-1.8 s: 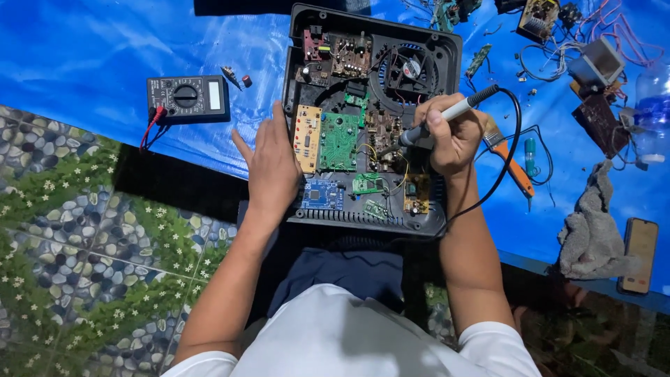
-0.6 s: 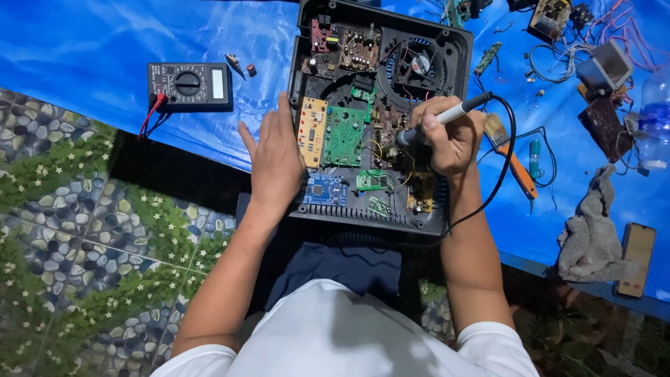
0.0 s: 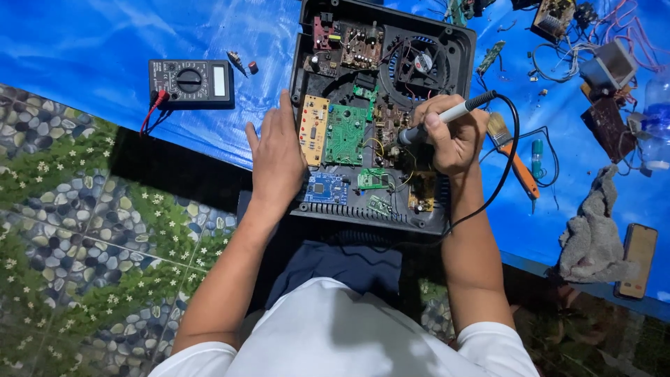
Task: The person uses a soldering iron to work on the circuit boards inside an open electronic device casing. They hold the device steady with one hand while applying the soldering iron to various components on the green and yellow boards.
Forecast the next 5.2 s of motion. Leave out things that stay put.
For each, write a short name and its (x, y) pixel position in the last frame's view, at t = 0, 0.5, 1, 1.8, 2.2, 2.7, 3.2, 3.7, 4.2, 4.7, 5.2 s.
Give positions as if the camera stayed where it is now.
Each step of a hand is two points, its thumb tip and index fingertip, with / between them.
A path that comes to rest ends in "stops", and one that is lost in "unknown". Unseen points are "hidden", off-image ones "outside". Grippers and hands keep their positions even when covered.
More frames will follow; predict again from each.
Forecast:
grey and white soldering iron: (437, 120) (436, 120) (434, 121) (433, 119) (437, 117) (439, 114) (442, 112) (443, 111) (445, 109) (438, 115) (438, 117)
left hand: (287, 142)/(282, 93) (285, 129)/(285, 92) (270, 121)/(281, 96) (274, 123)/(286, 115) (273, 126)/(288, 114) (271, 128)/(288, 119) (271, 127)/(284, 117) (271, 128)/(285, 118) (270, 127)/(282, 116) (269, 128)/(285, 120) (268, 130)/(285, 121)
right hand: (430, 113)/(426, 126) (428, 112)/(425, 125) (429, 111)/(424, 122) (428, 110)/(425, 120) (429, 107)/(424, 118) (431, 104)/(420, 115) (439, 103)/(425, 113) (440, 104)/(428, 114) (439, 103)/(428, 112) (428, 104)/(418, 113) (430, 106)/(422, 115)

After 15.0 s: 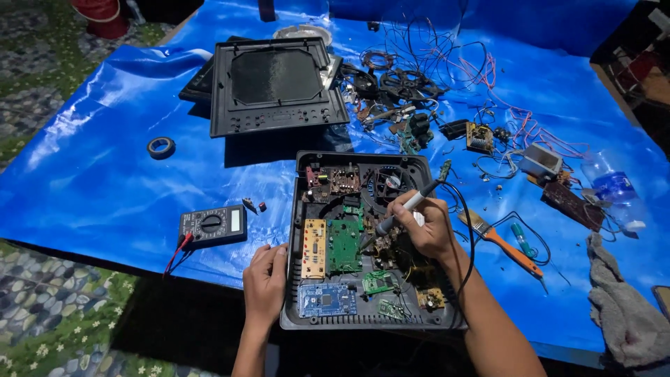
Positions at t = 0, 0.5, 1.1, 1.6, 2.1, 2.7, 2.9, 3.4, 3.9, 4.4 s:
grey and white soldering iron: (402, 210) (402, 212) (401, 214) (431, 205) (420, 207) (415, 208) stops
right hand: (398, 206)/(394, 215) (396, 207)/(392, 214) (388, 210)/(388, 214) (422, 197)/(416, 206) (411, 199)/(409, 208) (406, 201)/(407, 207) (402, 203)/(405, 207) stops

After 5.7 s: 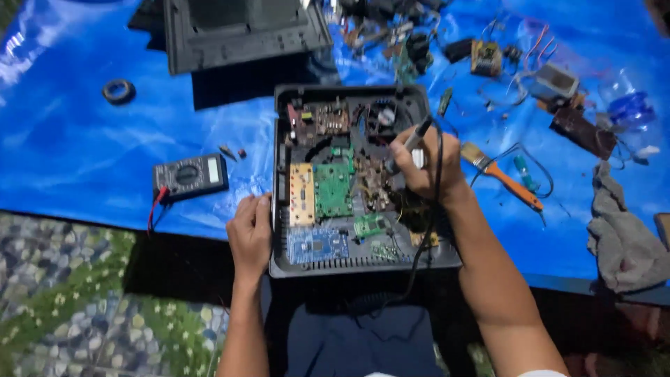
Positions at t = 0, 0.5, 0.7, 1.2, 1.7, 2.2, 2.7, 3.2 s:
grey and white soldering iron: (406, 147) (407, 147) (407, 146) (408, 145) (408, 145) (411, 147) (416, 148) (420, 151)
right hand: (397, 143)/(399, 148) (396, 143)/(397, 147) (397, 141)/(398, 148) (395, 142)/(397, 149) (396, 142)/(398, 147) (399, 142)/(401, 147) (406, 137)/(409, 142) (410, 141)/(409, 149)

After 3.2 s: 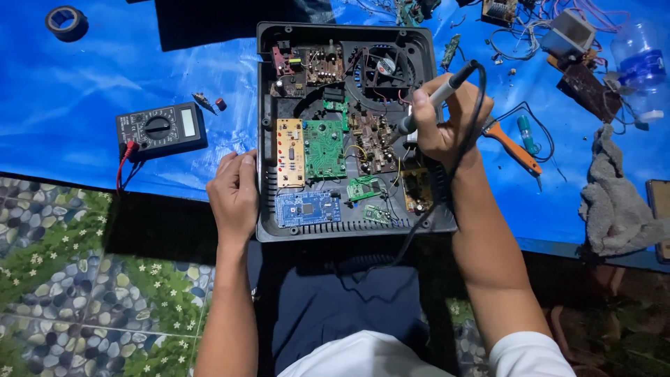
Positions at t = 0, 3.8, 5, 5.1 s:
grey and white soldering iron: (429, 105) hidden hidden (487, 141)
left hand: (248, 160)/(260, 154) (241, 160)/(259, 176) (234, 164)/(250, 179) (230, 168)/(242, 189)

